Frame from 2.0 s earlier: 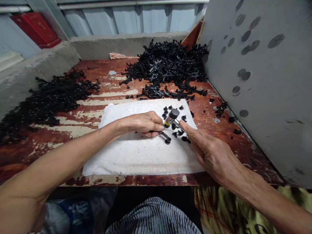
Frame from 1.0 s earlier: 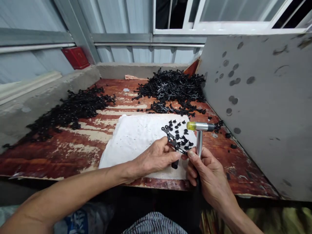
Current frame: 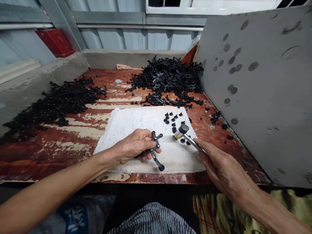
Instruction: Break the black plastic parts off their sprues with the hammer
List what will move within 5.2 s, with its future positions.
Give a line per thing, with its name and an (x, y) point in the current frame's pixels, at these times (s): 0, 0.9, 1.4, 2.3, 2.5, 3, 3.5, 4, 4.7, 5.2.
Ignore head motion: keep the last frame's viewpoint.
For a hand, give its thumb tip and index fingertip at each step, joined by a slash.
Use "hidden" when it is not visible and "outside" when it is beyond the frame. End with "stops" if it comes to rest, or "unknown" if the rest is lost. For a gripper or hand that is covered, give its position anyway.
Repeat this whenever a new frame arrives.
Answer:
yellow-tipped hammer: (194, 144) (204, 144) (204, 143) (204, 144) (203, 143) (189, 134) (185, 137) (188, 135) (186, 141) (194, 136)
black plastic linkage piece: (154, 149) (163, 140) (163, 141) (161, 141) (161, 140) (161, 139) (160, 140) (153, 142) (168, 157) (171, 146)
left hand: (161, 144)/(156, 144) (169, 133)/(167, 137) (169, 133)/(168, 138) (167, 134)/(166, 138) (166, 134)/(165, 137) (167, 135)/(166, 138) (167, 136)/(165, 140) (164, 138)/(157, 141) (177, 155)/(172, 163) (176, 137)/(169, 131)
right hand: (200, 152)/(189, 141) (204, 149)/(198, 140) (204, 149)/(198, 140) (204, 149)/(197, 141) (204, 150)/(196, 140) (202, 149)/(189, 130) (201, 150)/(187, 131) (202, 147)/(189, 132) (179, 143)/(180, 146) (186, 138)/(187, 139)

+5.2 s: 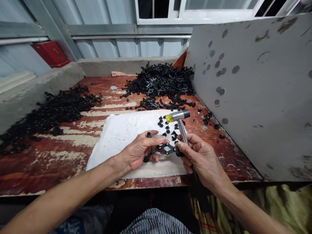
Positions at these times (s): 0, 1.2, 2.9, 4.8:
yellow-tipped hammer: (184, 138) (200, 141) (179, 133) (210, 134)
black plastic linkage piece: (163, 149) (158, 132) (158, 133) hidden
left hand: (168, 140)/(162, 134) (158, 129)/(154, 129) (159, 129)/(154, 129) (146, 101)/(147, 98)
right hand: (176, 140)/(179, 141) (196, 144)/(198, 146) (191, 146)/(178, 128) (210, 132)/(204, 130)

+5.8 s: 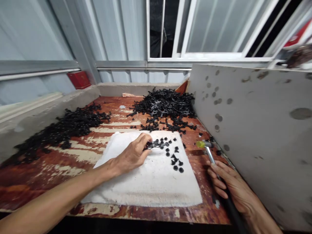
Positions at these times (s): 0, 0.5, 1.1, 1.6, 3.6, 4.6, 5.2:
yellow-tipped hammer: (213, 162) (203, 178) (195, 192) (195, 182) (209, 178) (211, 180) (213, 180)
black plastic linkage piece: (155, 144) (177, 178) (168, 181) (170, 173) hidden (173, 155) (179, 153)
left hand: (147, 148)/(153, 143) (158, 180)/(175, 175) (166, 170)/(159, 173) (173, 172)/(167, 178) unknown
right hand: (209, 163)/(208, 166) (199, 182)/(195, 191) (182, 190)/(185, 197) (191, 189)/(190, 189) (202, 176)/(203, 178) (204, 178)/(204, 178) (205, 178)/(206, 179)

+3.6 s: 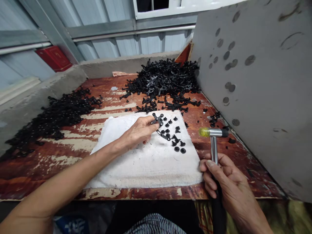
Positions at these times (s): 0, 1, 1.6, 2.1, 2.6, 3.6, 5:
yellow-tipped hammer: (215, 159) (218, 161) (220, 161) (220, 160) (218, 161) (219, 161) (185, 155)
black plastic linkage piece: hidden (173, 137) (179, 134) (166, 140) (162, 155) (164, 158) (164, 159)
right hand: (206, 158)/(206, 158) (209, 160)/(209, 158) (211, 160)/(210, 159) (212, 160)/(211, 159) (209, 160)/(211, 159) (208, 161)/(210, 159) (206, 178)/(187, 152)

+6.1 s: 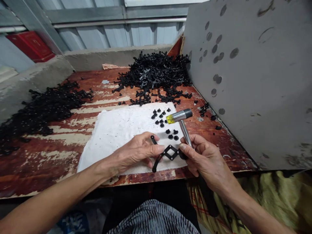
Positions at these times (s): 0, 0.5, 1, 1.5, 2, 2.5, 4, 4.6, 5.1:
yellow-tipped hammer: (188, 140) (187, 141) (204, 141) (206, 141) (206, 141) (206, 141) (196, 140) (186, 140) (202, 140)
black plastic linkage piece: (167, 153) (168, 151) (163, 135) (165, 134) (165, 134) (166, 135) (164, 135) (164, 136) (168, 145)
left hand: (169, 147)/(163, 142) (178, 147)/(169, 147) (167, 132)/(161, 133) (166, 131)/(162, 132) (167, 131)/(161, 131) (167, 131)/(162, 132) (168, 132)/(163, 132) (169, 132)/(162, 132) (172, 138)/(167, 145)
right hand: (178, 143)/(180, 145) (178, 142)/(180, 144) (195, 140)/(197, 145) (198, 141)/(202, 145) (198, 141)/(202, 145) (198, 141)/(201, 144) (204, 155)/(191, 130) (200, 157)/(186, 134) unknown

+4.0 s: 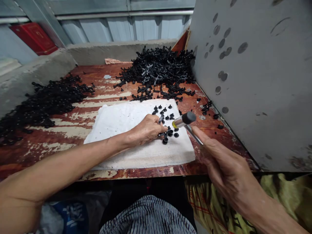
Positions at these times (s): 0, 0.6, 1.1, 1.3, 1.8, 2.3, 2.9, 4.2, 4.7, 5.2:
yellow-tipped hammer: (196, 137) (185, 137) (202, 137) (208, 137) (208, 138) (209, 139) (197, 138) (203, 137) (190, 137) (196, 146)
black plastic linkage piece: (163, 132) (163, 133) (167, 141) (169, 142) (170, 142) (169, 142) (169, 142) (176, 145) (168, 143) (165, 139)
left hand: (168, 129)/(162, 128) (168, 129)/(162, 129) (171, 135)/(166, 142) (174, 136)/(167, 142) (174, 137)/(165, 142) (174, 137)/(164, 140) (174, 138)/(164, 140) (170, 136)/(165, 143) (172, 139)/(167, 146) (168, 136)/(163, 144)
right hand: (203, 152)/(191, 127) (199, 155)/(186, 131) unknown

